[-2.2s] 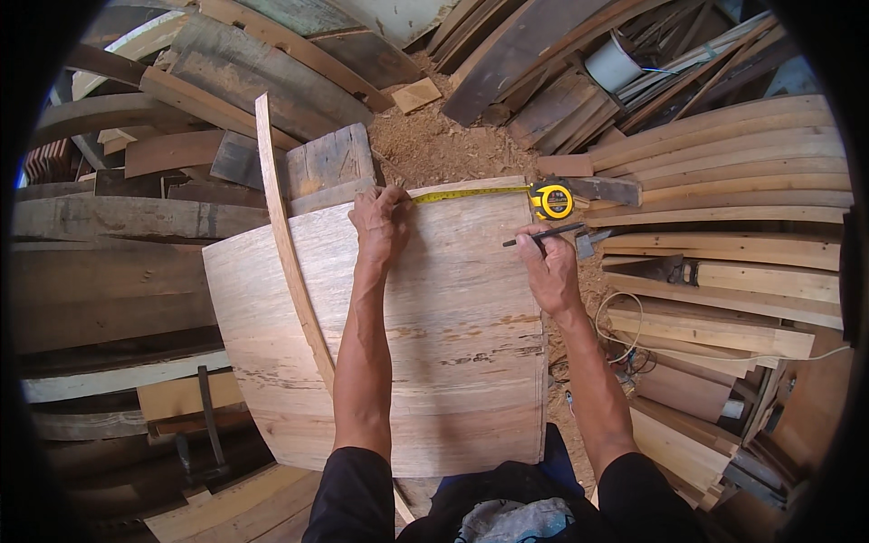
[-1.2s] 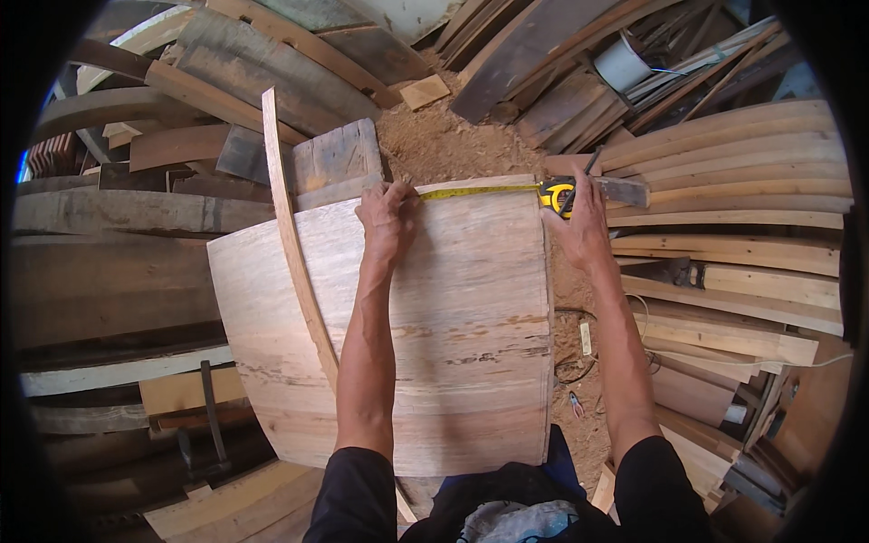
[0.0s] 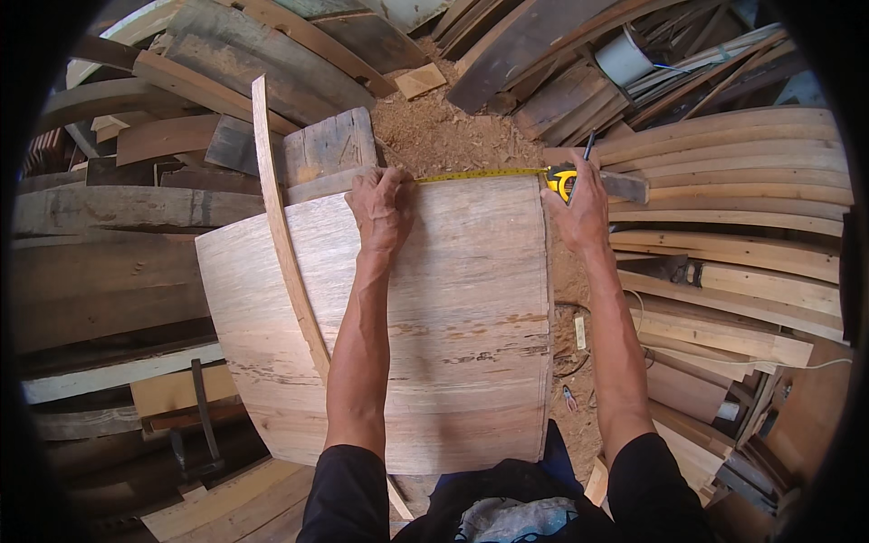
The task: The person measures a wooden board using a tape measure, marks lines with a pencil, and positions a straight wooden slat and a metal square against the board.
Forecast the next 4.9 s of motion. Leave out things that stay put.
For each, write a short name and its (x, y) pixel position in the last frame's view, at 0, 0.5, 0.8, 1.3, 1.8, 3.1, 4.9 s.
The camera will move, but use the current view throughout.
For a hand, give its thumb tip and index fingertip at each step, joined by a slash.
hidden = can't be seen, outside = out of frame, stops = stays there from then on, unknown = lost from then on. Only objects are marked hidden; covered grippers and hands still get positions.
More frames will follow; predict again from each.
yellow and black tape measure: (561, 182) (554, 182) (553, 183) (551, 194) (561, 186) (562, 185) (568, 438)
black pencil: (585, 153) (576, 159) (573, 161) (560, 193) (507, 216) (508, 200) (575, 439)
left hand: (406, 189)/(410, 181) (406, 189)/(409, 181) (405, 188)/(410, 182) (404, 188)/(410, 181) (407, 188)/(412, 181) (409, 188)/(413, 182) (432, 450)/(436, 451)
right hand: (551, 192)/(575, 151) (544, 194)/(568, 150) (542, 197)/(567, 150) (536, 205)/(550, 168) (486, 204)/(491, 191) (480, 190)/(481, 178) (563, 447)/(571, 431)

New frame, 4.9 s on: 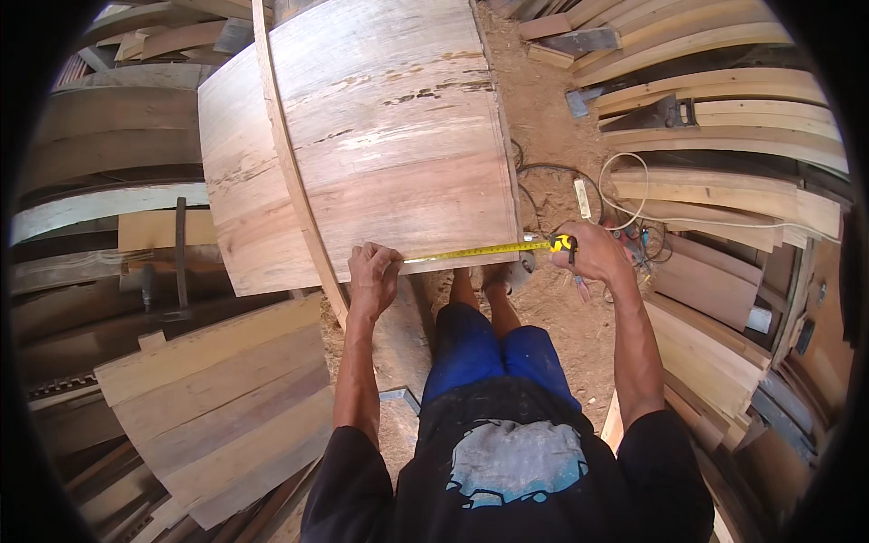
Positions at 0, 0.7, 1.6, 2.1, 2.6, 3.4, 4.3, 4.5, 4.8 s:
yellow and black tape measure: (561, 244) (564, 246) (567, 244) (560, 240) (521, 246) (521, 247) (523, 248) (504, 249) (536, 234)
black pencil: (572, 252) (576, 252) (578, 250) (575, 240) (562, 264) (488, 287) (488, 282) (531, 270) (544, 244)
right hand: (557, 260)/(566, 245) (560, 261)/(568, 245) (562, 260)/(568, 239) (554, 254)/(552, 231) (542, 241)/(547, 224) (466, 273)/(469, 265) (466, 270)/(467, 261) (505, 248)/(503, 230) (544, 237)/(536, 214)

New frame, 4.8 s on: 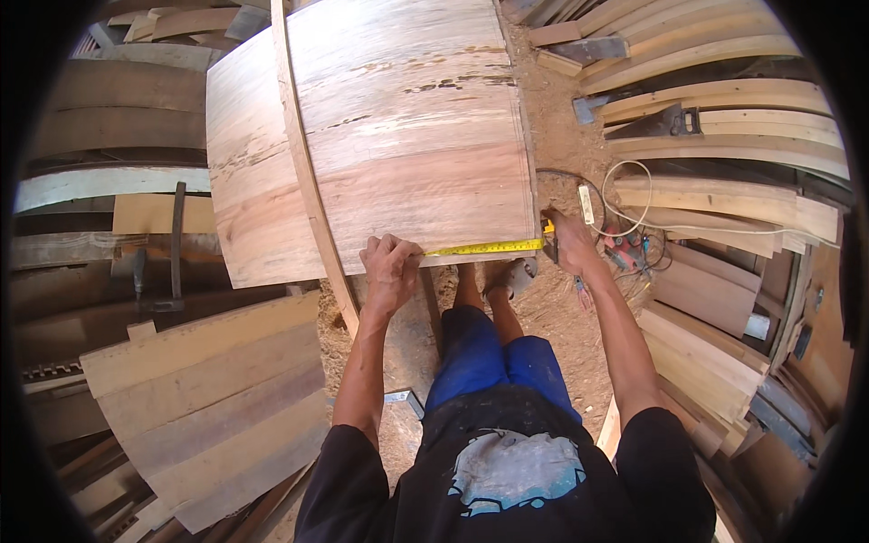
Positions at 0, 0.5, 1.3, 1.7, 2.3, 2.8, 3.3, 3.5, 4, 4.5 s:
yellow and black tape measure: (549, 233) (544, 242) (565, 302) (542, 339) (460, 340) (406, 349) (409, 351) stops
black pencil: (554, 244) (540, 252) hidden hidden hidden hidden (488, 271) (494, 269) (461, 278) (468, 268)
long thin wooden slat: (297, 141) (297, 141) (297, 141) (297, 141) (297, 141) (296, 139) (461, 60) (487, 58) (454, 38) (437, 81)
left hand: (411, 259)/(418, 254) (410, 258)/(414, 256) (569, 374)/(578, 366) (622, 513)/(604, 500) (405, 306)/(377, 286) (347, 237)/(326, 232) (470, 173)/(443, 161) (486, 173)/(451, 147) (451, 154)/(425, 118) (438, 154)/(416, 119)
right hand: (554, 238)/(546, 214) (541, 241)/(533, 215) (532, 308)/(534, 286) (495, 331)/(492, 303) (453, 347)/(467, 324) (423, 349)/(424, 333) (475, 280)/(478, 291) (482, 278)/(485, 286) (453, 285)/(457, 284) (457, 283)/(458, 283)

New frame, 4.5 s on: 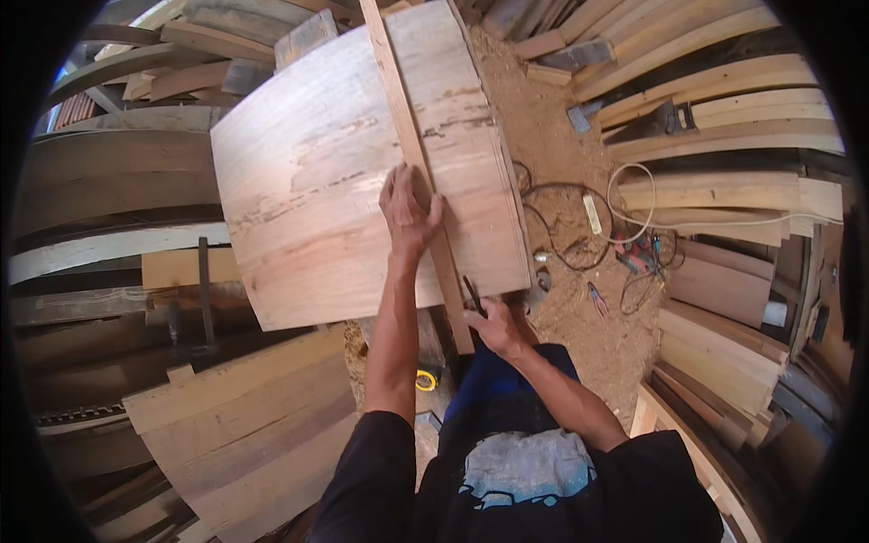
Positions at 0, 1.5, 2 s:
long thin wooden slat: (413, 149) (422, 153) (405, 125)

